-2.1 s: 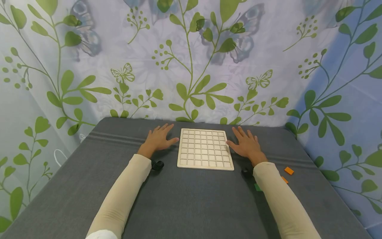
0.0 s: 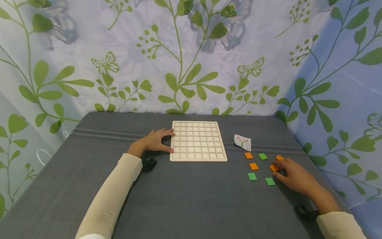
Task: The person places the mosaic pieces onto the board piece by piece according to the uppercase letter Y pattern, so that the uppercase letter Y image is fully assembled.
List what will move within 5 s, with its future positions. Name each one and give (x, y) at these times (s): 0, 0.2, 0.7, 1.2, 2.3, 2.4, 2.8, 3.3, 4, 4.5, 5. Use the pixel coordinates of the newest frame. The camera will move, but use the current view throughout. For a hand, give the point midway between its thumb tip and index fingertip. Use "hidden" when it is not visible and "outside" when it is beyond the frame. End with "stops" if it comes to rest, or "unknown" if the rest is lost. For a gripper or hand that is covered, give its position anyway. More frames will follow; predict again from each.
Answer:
green square tile: (270, 181) (270, 181) (270, 181) (270, 181) (270, 181) (270, 181) (270, 181) (269, 180) (268, 176) (236, 161) (207, 150)
right hand: (276, 171) (276, 172) (271, 181) (271, 183) (273, 182) (274, 182) (273, 182) (273, 182) (271, 178) (240, 163) (211, 151)

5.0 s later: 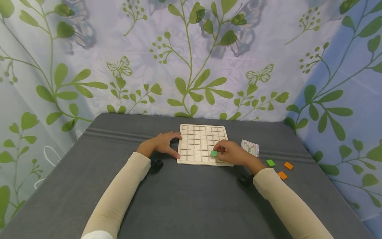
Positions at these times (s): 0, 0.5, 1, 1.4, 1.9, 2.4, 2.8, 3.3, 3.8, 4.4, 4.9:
green square tile: (214, 153) (206, 152) stops
green square tile: (259, 182) (259, 182) (259, 182) (259, 182) (259, 182) (259, 182) (259, 182) (259, 181) (257, 180) (234, 162) (208, 147)
right hand: (218, 154) (210, 153) (209, 155) (208, 155) (230, 155) (258, 172) (262, 181) (263, 184) (262, 183) (237, 164) (212, 148)

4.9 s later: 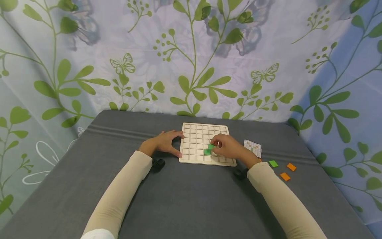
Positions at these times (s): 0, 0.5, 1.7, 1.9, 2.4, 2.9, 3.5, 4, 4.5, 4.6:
right hand: (214, 148) (210, 147) (230, 146) (250, 149) (281, 168) (278, 168) (278, 168) (277, 167) (277, 166) (275, 164)

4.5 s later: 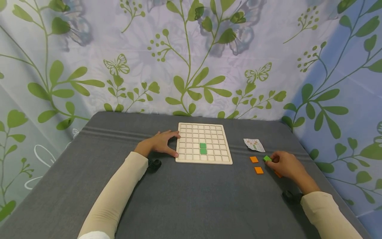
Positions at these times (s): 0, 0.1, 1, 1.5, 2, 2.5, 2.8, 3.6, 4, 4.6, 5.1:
lime green square tile: (267, 159) (265, 158) (226, 139) (207, 136) (202, 139) stops
right hand: (272, 163) (270, 161) (230, 142) (211, 138) (205, 142) (205, 142) (204, 141) (202, 141) (204, 141) (246, 154) (259, 168)

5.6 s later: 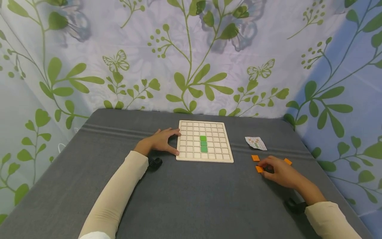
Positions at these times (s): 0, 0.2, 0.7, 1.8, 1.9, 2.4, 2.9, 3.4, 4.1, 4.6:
orange square tile: (260, 169) (259, 168) (234, 153) (191, 128) stops
right hand: (262, 171) (262, 171) (237, 155) (193, 130) (192, 130) (191, 130) (192, 130) (201, 127) (260, 152) (263, 157)

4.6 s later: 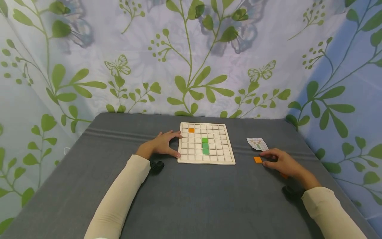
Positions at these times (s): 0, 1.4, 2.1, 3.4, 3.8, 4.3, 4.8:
orange square tile: (258, 159) (223, 137) (193, 132) (197, 135) stops
right hand: (265, 159) (228, 139) (199, 133) (202, 136) (202, 137) (210, 135) (265, 156)

